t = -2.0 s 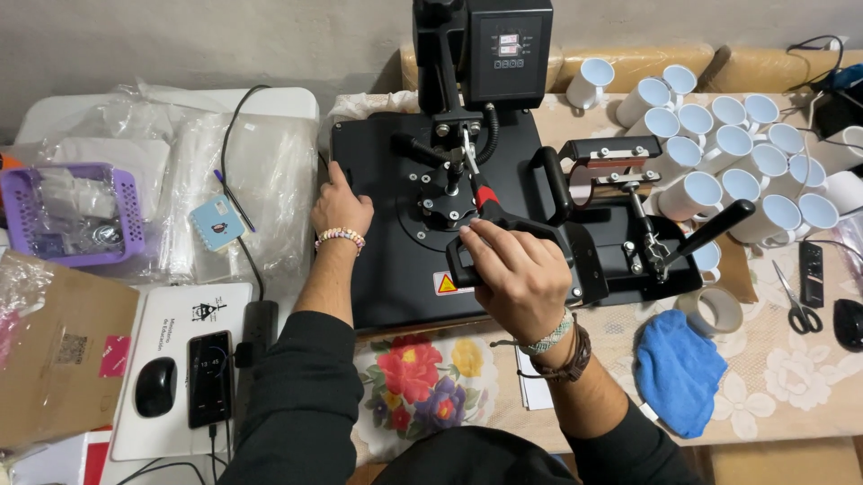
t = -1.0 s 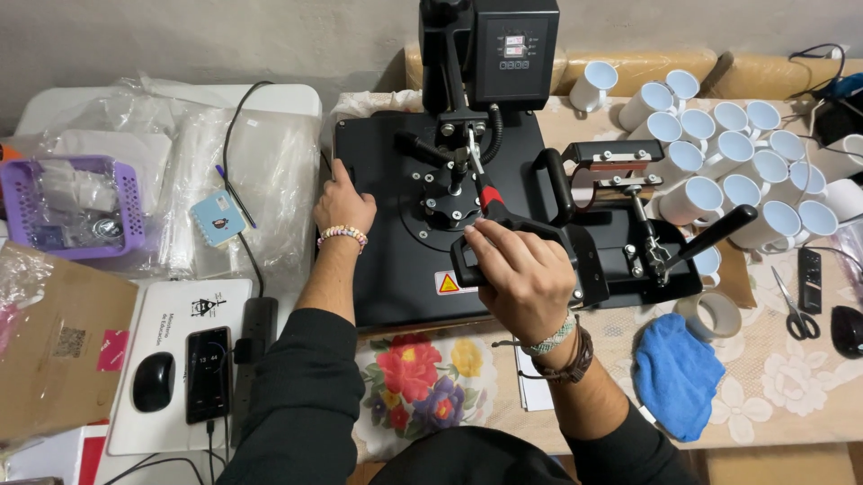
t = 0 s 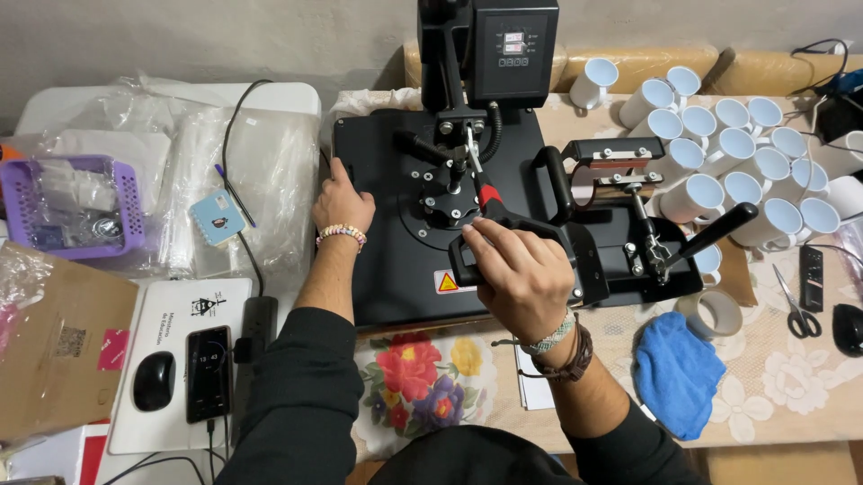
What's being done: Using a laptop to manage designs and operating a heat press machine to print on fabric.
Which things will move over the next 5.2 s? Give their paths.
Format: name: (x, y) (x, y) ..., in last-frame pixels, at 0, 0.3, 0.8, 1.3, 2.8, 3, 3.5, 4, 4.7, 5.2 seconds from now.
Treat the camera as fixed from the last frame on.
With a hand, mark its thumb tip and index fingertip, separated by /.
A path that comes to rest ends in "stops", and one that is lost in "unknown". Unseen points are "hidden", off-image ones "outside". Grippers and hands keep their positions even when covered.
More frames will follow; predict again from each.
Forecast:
black swing-away heat press: (449, 199) (450, 200) (440, 205) (441, 208) (449, 193) (451, 192) (452, 193) (410, 186) (311, 117) (307, 94)
left hand: (361, 195)/(333, 162) (362, 196)/(334, 162) (363, 195)/(335, 163) (362, 198)/(338, 165) (348, 193)/(330, 150) (350, 187)/(334, 154) (347, 183)/(332, 147) (319, 149)/(295, 109) (205, 305)/(197, 292) (263, 319)/(271, 314)
right hand: (480, 242)/(465, 229) (482, 244)/(466, 230) (486, 246)/(462, 231) (494, 250)/(462, 238) outside outside outside (506, 261)/(493, 218) (274, 203)/(298, 193) (286, 190)/(284, 151)

